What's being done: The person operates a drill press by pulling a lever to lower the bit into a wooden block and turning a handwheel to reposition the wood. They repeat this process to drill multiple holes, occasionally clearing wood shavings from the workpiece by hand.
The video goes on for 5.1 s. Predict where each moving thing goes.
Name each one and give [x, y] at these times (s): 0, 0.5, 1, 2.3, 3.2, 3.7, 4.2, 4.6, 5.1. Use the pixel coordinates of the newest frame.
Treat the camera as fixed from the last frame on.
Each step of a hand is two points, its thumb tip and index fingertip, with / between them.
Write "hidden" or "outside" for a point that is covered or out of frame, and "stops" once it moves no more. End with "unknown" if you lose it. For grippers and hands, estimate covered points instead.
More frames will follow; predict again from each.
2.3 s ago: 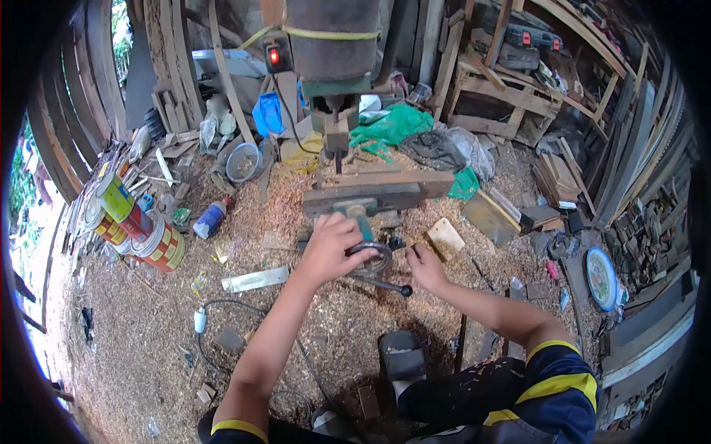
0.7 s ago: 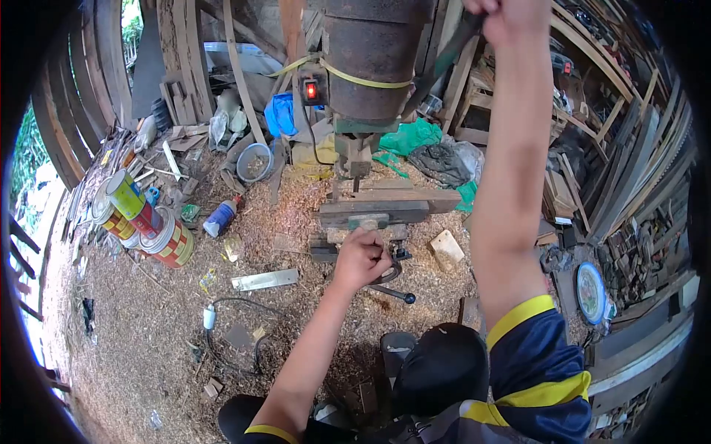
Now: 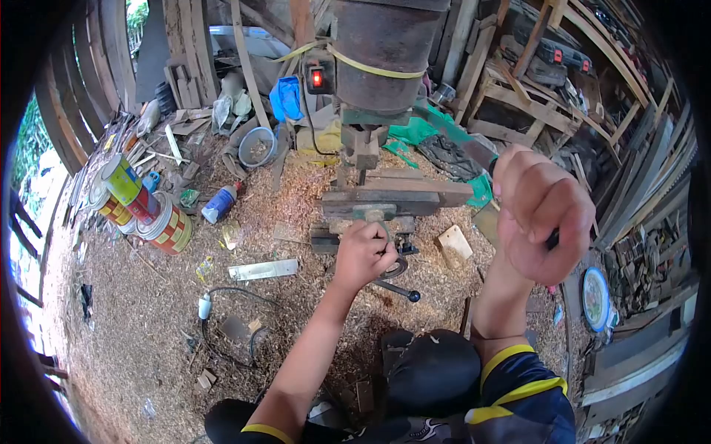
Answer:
long green feed lever with black grip: [475, 152] [477, 151] [473, 157] [460, 186] [449, 203] [444, 200] [467, 160] [465, 18] [442, 26]
left hand: [390, 246]/[383, 249] [383, 253]/[374, 254] [380, 253]/[368, 256] [371, 236]/[371, 244] [369, 236]/[367, 245] [370, 237]/[368, 248] [367, 215]/[370, 237] [366, 221]/[364, 232] [369, 225]/[367, 234]
right hand: [581, 211]/[539, 232] [574, 219]/[536, 233] [544, 238]/[524, 249] [444, 223]/[448, 226] [426, 227]/[441, 253] [433, 227]/[438, 248] [485, 148]/[480, 154] outside/[468, 4] [503, 28]/[493, 14]

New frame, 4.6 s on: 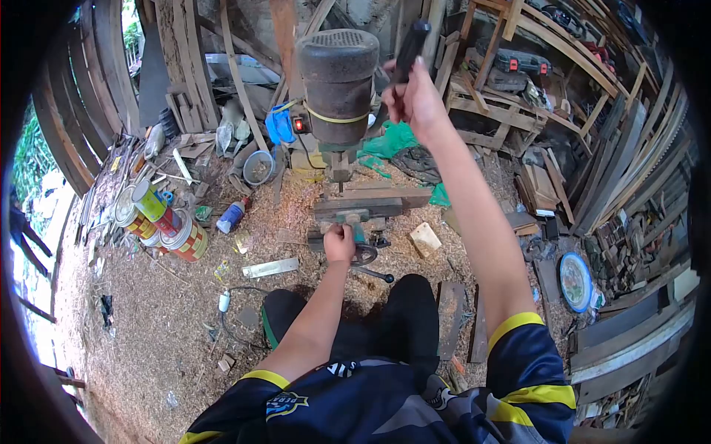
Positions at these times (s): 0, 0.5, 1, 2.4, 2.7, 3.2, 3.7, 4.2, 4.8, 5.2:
short metal lever with black ball knob: [375, 274] [375, 274] [370, 271] [364, 269] stops
right hand: [420, 57]/[387, 80] [414, 88]/[413, 73] [379, 258]/[382, 260] [364, 270]/[379, 275] [364, 271]/[380, 274] [361, 271]/[376, 272] [362, 271]/[377, 272] [361, 271]/[377, 270] [362, 272]/[380, 276] [365, 270]/[379, 276]

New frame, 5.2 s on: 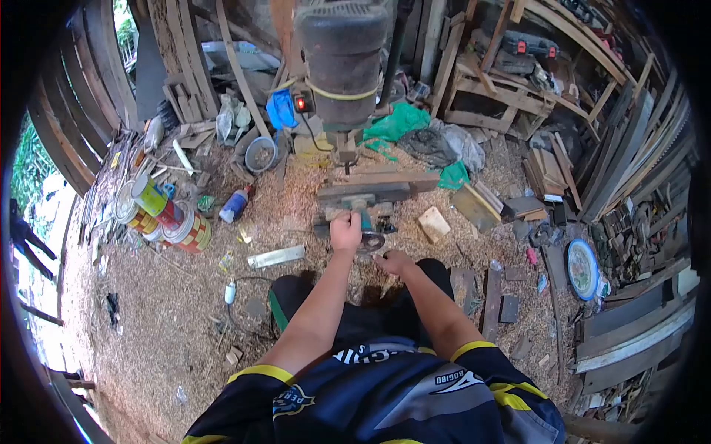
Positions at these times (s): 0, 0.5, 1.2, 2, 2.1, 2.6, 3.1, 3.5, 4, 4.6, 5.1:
long green feed lever with black grip: [396, 50] [396, 50] [394, 47] [407, 74] [407, 76] [414, 152] [406, 160] [403, 166] [401, 167] [398, 169] [390, 178]
right hand: [374, 257]/[388, 263] [428, 96]/[425, 102] outside outside/[423, 21] outside/[424, 29] [439, 146]/[428, 169] [434, 187]/[430, 197] [434, 194]/[428, 205] [427, 221]/[419, 218] [427, 227]/[423, 227] [422, 234]/[424, 242]

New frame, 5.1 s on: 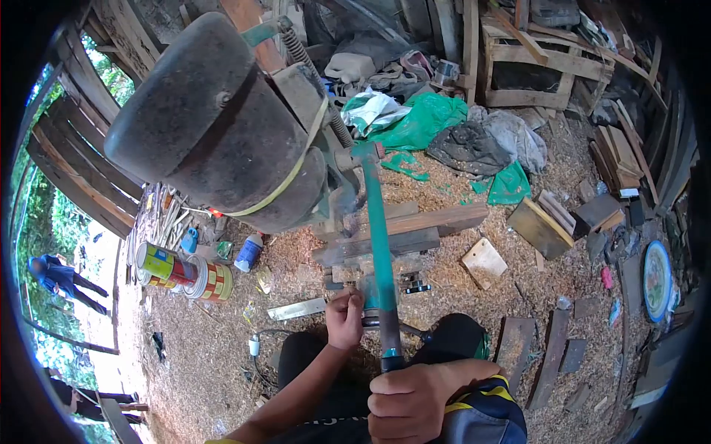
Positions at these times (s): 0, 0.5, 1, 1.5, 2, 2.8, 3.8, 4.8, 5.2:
long green feed lever with black grip: [382, 261] [381, 263] [365, 247] outside outside outside outside outside [328, 89]
short metal lever with black ball knob: [413, 331] [413, 331] [413, 331] [413, 331] [395, 327] [393, 330] [393, 335] [402, 336] [402, 336]
right hand: [379, 434]/[398, 425] [382, 433]/[399, 425] outside [406, 73]/[346, 30] [411, 311]/[413, 324] [414, 316]/[416, 321] [427, 312]/[420, 316] unknown

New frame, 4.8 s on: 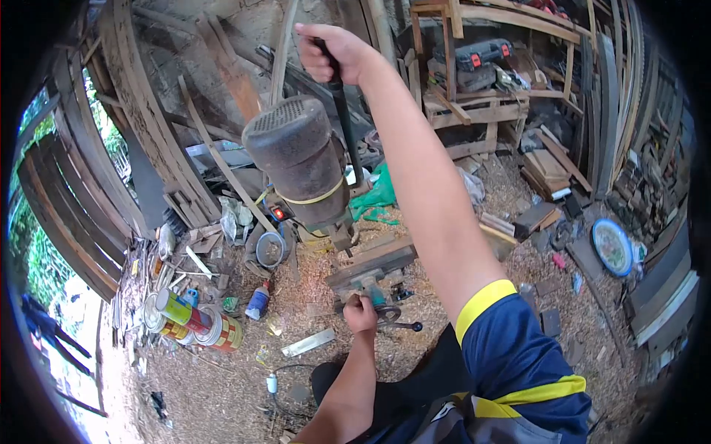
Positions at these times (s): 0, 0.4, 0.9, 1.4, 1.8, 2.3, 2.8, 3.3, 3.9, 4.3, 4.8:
long green feed lever with black grip: [342, 111] [362, 163] [389, 230] [388, 231] [386, 231] [388, 235] [389, 236] [387, 245] stops
right hand: [295, 30]/[313, 51] [340, 99]/[367, 142] [404, 286]/[417, 273] [395, 275]/[413, 269] [399, 274]/[417, 269] [408, 287]/[416, 286] [410, 290]/[412, 289] [427, 324]/[410, 302] [427, 301]/[432, 311] [426, 301]/[432, 311] [422, 309]/[428, 315]

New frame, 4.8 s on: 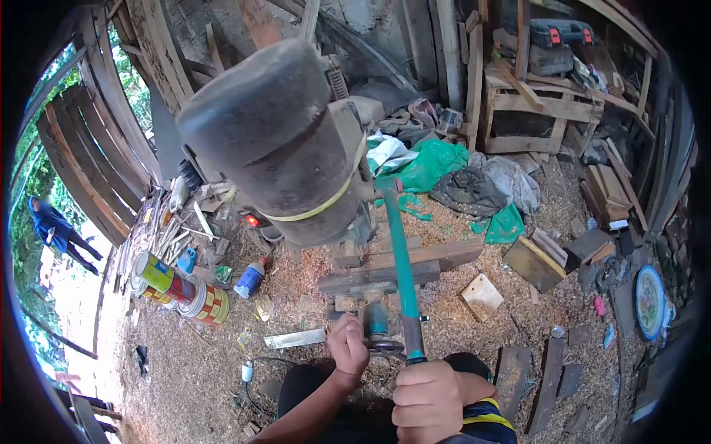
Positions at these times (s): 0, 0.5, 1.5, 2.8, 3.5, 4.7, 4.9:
long green feed lever with black grip: [404, 277] [375, 270] [348, 14] [348, 14] [348, 14] [346, 349] [334, 363]
short metal lever with black ball knob: [408, 362] [408, 362] [399, 358] [383, 372] [393, 367] stops
right hand: [416, 432]/[426, 428] outside/[376, 433] [414, 339]/[422, 337] [404, 376]/[401, 375] [427, 173]/[423, 184] outside unknown

